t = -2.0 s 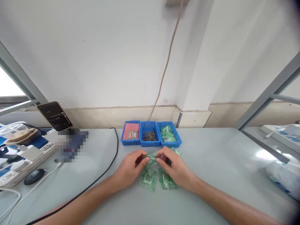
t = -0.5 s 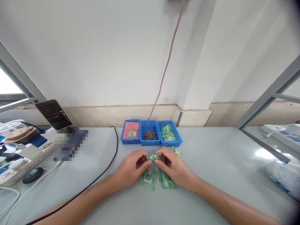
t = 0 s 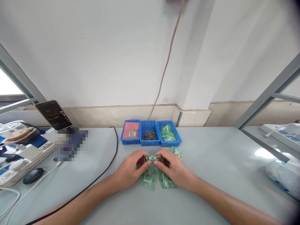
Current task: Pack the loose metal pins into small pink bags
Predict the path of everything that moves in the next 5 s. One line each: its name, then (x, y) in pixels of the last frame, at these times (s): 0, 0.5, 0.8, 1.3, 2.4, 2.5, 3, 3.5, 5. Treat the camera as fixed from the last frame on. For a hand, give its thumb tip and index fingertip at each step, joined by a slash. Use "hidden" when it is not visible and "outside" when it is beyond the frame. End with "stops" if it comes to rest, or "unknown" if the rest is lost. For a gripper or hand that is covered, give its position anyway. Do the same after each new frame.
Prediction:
small green plastic bag of metal pins: (151, 159) (149, 154) (149, 153) (149, 155) (150, 156) (151, 155) (151, 156) (156, 149) (154, 133)
small green plastic bag of metal pins: (149, 179) (149, 179) (149, 179) (149, 179) (149, 179) (149, 179) (149, 179) (149, 179) (148, 168)
left hand: (150, 161)/(146, 165) (146, 154)/(142, 161) (146, 153)/(144, 159) (146, 157)/(145, 162) (147, 156)/(147, 148) (146, 156)/(147, 149) (149, 158)/(143, 165) (153, 166)/(148, 169) (153, 171)/(153, 163)
right hand: (156, 161)/(157, 162) (159, 157)/(157, 157) (158, 158)/(155, 157) (159, 158)/(156, 157) (160, 159)/(154, 156) (160, 161)/(154, 156) (159, 156)/(157, 158) (165, 151)/(161, 154) (155, 132)/(152, 127)

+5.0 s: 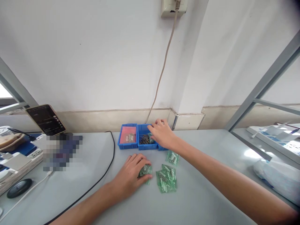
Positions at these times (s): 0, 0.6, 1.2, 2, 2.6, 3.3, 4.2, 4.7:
small green plastic bag of metal pins: (151, 136) (162, 136) hidden hidden hidden hidden hidden hidden
small green plastic bag of metal pins: (146, 172) (144, 168) (142, 163) (152, 158) (152, 156) (152, 155) (150, 154) (149, 153)
left hand: (150, 175)/(150, 166) (147, 170)/(150, 162) (146, 156)/(142, 148) (152, 155)/(152, 154) (152, 157)/(148, 159) (151, 157)/(148, 162) (150, 154)/(149, 156) (150, 154)/(149, 156)
right hand: (152, 135)/(149, 130) (167, 130)/(163, 134) (156, 149)/(153, 150) (157, 156)/(153, 156) (156, 154)/(156, 160) (154, 158)/(160, 165) (153, 155)/(157, 161) (153, 156)/(156, 160)

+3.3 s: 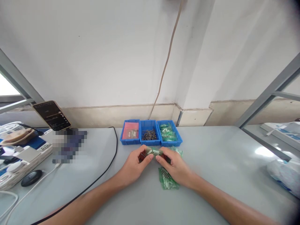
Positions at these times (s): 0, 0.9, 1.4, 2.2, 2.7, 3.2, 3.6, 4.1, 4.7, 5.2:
left hand: (154, 154)/(151, 159) (152, 151)/(151, 154) (152, 151)/(151, 153) (153, 153)/(151, 154) (154, 155)/(150, 158) (154, 155)/(148, 159) (155, 158)/(150, 161) (155, 157)/(152, 160) (153, 153)/(150, 157) (153, 152)/(151, 156)
right hand: (157, 155)/(163, 162) (156, 153)/(160, 159) (156, 153)/(159, 157) (154, 155)/(158, 158) (159, 154)/(158, 156) (157, 153)/(157, 154) (157, 154)/(156, 156) (159, 151)/(157, 154) (157, 152)/(158, 155) (158, 152)/(159, 156)

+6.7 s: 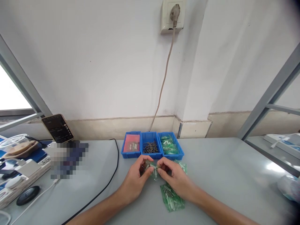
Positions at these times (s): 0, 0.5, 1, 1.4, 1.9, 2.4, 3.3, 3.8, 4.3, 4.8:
left hand: (153, 167)/(152, 163) (153, 167)/(152, 164) (153, 167)/(152, 164) (152, 165)/(151, 160) (154, 167)/(153, 164) (157, 169)/(155, 165) (155, 168)/(153, 169) (157, 171)/(155, 169) (156, 169)/(155, 172) (153, 164)/(151, 163)
right hand: (158, 168)/(161, 173) (157, 170)/(160, 174) (156, 170)/(160, 174) (157, 171)/(162, 174) (160, 171)/(164, 174) (157, 167)/(160, 171) (156, 166)/(158, 170) (160, 170)/(160, 171) (162, 168)/(161, 170) (159, 166)/(158, 166)

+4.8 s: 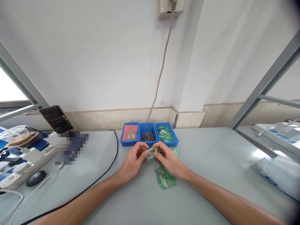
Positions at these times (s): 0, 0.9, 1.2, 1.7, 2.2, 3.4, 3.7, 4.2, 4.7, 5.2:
small green plastic bag of metal pins: (152, 153) (150, 151) (151, 151) (151, 152) (156, 158) (163, 159) (160, 149) (162, 152) (163, 154) (161, 156)
left hand: (149, 150)/(148, 149) (150, 152)/(149, 146) (147, 148)/(148, 146) (148, 149)/(143, 157) (152, 152)/(142, 160) (157, 168)/(146, 176) (150, 165)/(143, 177) (143, 163)/(135, 166) (145, 158)/(143, 162) (141, 156)/(150, 161)
right hand: (155, 152)/(154, 152) (155, 152)/(156, 150) (157, 150)/(158, 151) (158, 154)/(154, 153) (159, 152)/(158, 155) (163, 148)/(164, 151) (165, 144)/(166, 146) (166, 146)/(166, 148) (167, 147)/(167, 150) (166, 149)/(165, 153)

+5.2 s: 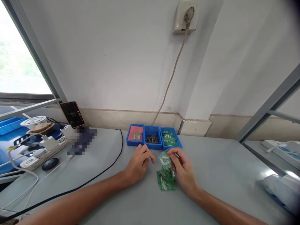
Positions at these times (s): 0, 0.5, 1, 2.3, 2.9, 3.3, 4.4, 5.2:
small green plastic bag of metal pins: (165, 159) (164, 160) (164, 158) (165, 157) (165, 157) (164, 156) (156, 154) (157, 155)
left hand: (146, 156)/(153, 162) (140, 167)/(145, 175) (145, 155)/(148, 166) (146, 151)/(152, 163) (145, 167)/(149, 174) (152, 160)/(156, 156) (150, 154)/(151, 156) (153, 156)/(155, 156)
right hand: (170, 152)/(169, 156) (170, 153)/(168, 157) (169, 152)/(167, 155) (172, 152)/(168, 155) (172, 152)/(169, 155) (173, 155)/(166, 152) (166, 155)/(161, 162) (163, 158)/(159, 156)

